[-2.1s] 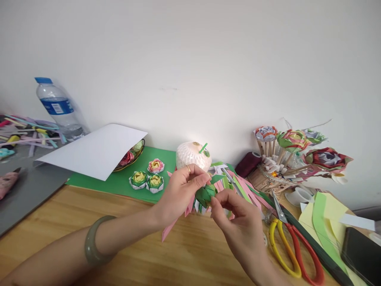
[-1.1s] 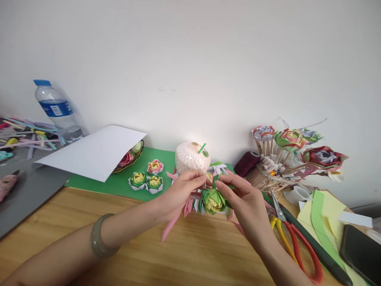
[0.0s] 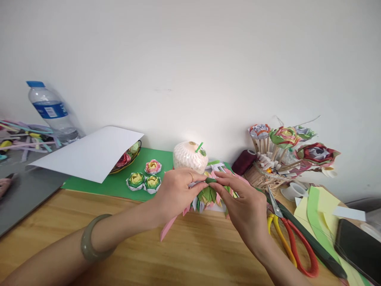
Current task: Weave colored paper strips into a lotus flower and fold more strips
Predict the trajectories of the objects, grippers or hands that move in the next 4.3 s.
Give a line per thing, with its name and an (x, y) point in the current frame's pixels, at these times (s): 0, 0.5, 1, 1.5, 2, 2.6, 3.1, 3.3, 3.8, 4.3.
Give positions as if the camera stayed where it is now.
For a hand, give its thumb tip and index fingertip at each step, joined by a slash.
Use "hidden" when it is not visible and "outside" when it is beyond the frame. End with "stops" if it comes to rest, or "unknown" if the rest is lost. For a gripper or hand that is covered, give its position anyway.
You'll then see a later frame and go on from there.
green and yellow paper lotus flower: (208, 193) (209, 201) (207, 205) (206, 203) (203, 204) (214, 193) (204, 184) (205, 185) (204, 188) (202, 189)
left hand: (207, 183)/(212, 183) (210, 185)/(205, 186) (209, 189)/(207, 184) (204, 186)/(204, 185) (203, 186)/(203, 188) (209, 206)/(226, 175) (216, 193)/(221, 163) (218, 195)/(223, 175) (209, 172)/(218, 184) (205, 169)/(210, 181)
right hand: (215, 183)/(212, 182) (212, 183)/(214, 192) (211, 189)/(211, 190) (213, 190)/(214, 192) (215, 190)/(214, 195) (228, 182)/(224, 188) (214, 182)/(214, 197) (212, 184)/(216, 199) (211, 191)/(214, 203) (209, 193)/(214, 205)

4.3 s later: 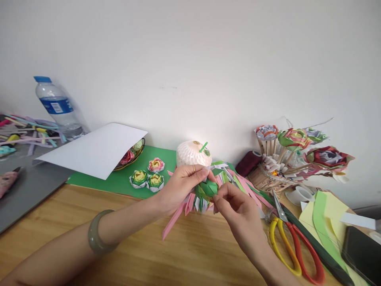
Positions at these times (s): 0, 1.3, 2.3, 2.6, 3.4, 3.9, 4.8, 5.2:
green and yellow paper lotus flower: (207, 190) (208, 192) (211, 192) (213, 192) (218, 188) (215, 190) (204, 216) (205, 215)
left hand: (210, 169)/(215, 182) (213, 180)/(217, 178) (209, 180)/(215, 185) (210, 182)/(221, 182) (210, 184)/(223, 184) (212, 186)/(218, 191) (211, 192)/(213, 194) (212, 195)/(210, 194)
right hand: (214, 195)/(218, 207) (218, 186)/(216, 177) (222, 184)/(222, 184) (223, 186)/(223, 185) (231, 190)/(227, 189) (224, 188)/(223, 189) (215, 197)/(220, 204) (214, 199)/(220, 202)

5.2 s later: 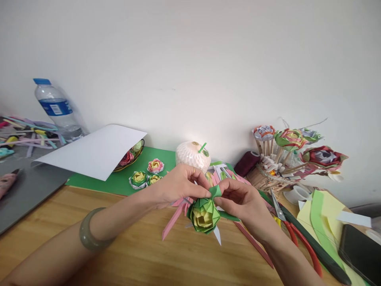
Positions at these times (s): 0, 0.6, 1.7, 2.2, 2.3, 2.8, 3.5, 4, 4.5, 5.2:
green and yellow paper lotus flower: (204, 214) (203, 209) (201, 204) (209, 192) (212, 194) (208, 185) (209, 185) (210, 185) (210, 184) (212, 199)
left hand: (211, 194)/(209, 193) (210, 192)/(208, 190) (203, 189)/(203, 190) (215, 198)/(218, 165) (216, 212)/(221, 172) (214, 196)/(219, 166) (221, 197)/(217, 180) (223, 196)/(216, 178) (216, 189)/(215, 169) (200, 158)/(216, 172)
right hand: (212, 198)/(218, 201) (211, 195)/(217, 198) (214, 194)/(210, 197) (222, 190)/(215, 190) (224, 189)/(214, 186) (217, 181)/(218, 202) (217, 184)/(223, 200) (219, 184)/(225, 201) (229, 175)/(227, 186) (222, 183)/(222, 189)

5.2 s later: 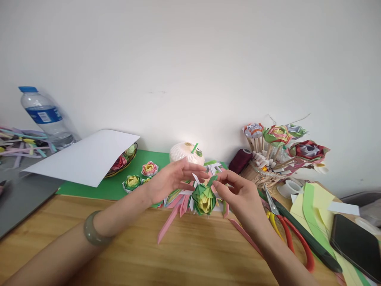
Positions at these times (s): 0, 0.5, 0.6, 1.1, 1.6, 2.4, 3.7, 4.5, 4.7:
green and yellow paper lotus flower: (204, 198) (200, 192) (201, 191) (201, 192) (203, 196) (206, 209) (199, 206) (199, 194) (203, 189)
left hand: (190, 158)/(207, 171) (202, 184)/(208, 174) (202, 184)/(206, 176) (202, 184)/(203, 179) (205, 187)/(203, 187) (207, 195)/(203, 191) (199, 189)/(198, 185) (196, 166)/(202, 168) (198, 168)/(211, 177)
right hand: (213, 181)/(213, 187) (211, 184)/(205, 177) (212, 184)/(207, 178) (212, 187)/(208, 186) (215, 187)/(208, 190) (210, 189)/(210, 196) (207, 191)/(207, 200) (215, 185)/(209, 188) (217, 183)/(212, 184)

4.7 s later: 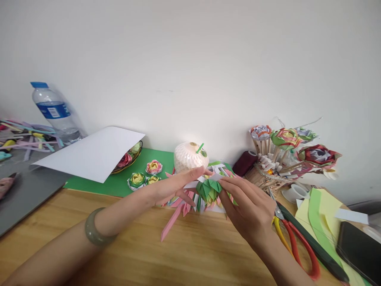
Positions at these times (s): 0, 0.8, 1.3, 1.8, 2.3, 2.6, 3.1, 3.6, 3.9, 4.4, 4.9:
green and yellow paper lotus flower: (209, 190) (206, 178) (207, 183) (202, 178) (202, 187) (202, 190) (214, 175) (209, 175) (209, 176) (211, 179) (210, 181)
left hand: (205, 168)/(217, 178) (207, 177)/(209, 174) (208, 177)/(210, 177) (198, 161)/(200, 162) (201, 174)/(203, 171) (202, 181)/(203, 175) (193, 163)/(199, 159) (211, 189)/(213, 163) (210, 188)/(212, 166) (214, 185)/(212, 169) (213, 175)/(210, 173)
right hand: (223, 185)/(219, 186) (218, 181)/(215, 186) (213, 182)/(219, 194) (209, 187)/(216, 163) (201, 203)/(200, 172) (197, 206)/(200, 171) (212, 183)/(213, 163) (209, 184)/(210, 163) (210, 184)/(209, 165) (211, 187)/(210, 169) (207, 184)/(206, 171)

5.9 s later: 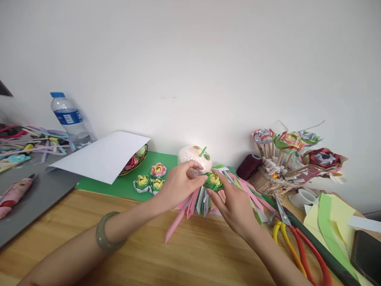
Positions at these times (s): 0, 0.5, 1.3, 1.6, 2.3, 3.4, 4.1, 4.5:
green and yellow paper lotus flower: (214, 182) (211, 187) (208, 197) (211, 190) (214, 192) (213, 191) (215, 197) (217, 204)
left hand: (206, 177)/(206, 171) (207, 188)/(209, 188) (208, 194)/(208, 201) (210, 177)/(212, 177) (206, 174)/(219, 177) (208, 182)/(222, 186) (206, 176)/(226, 182) (210, 184)/(228, 187)
right hand: (208, 189)/(211, 171) (209, 193)/(202, 177) (204, 206)/(198, 197) (208, 199)/(201, 184) (201, 201)/(217, 176) (200, 206)/(212, 171) (202, 215)/(222, 177) (202, 207)/(210, 186)

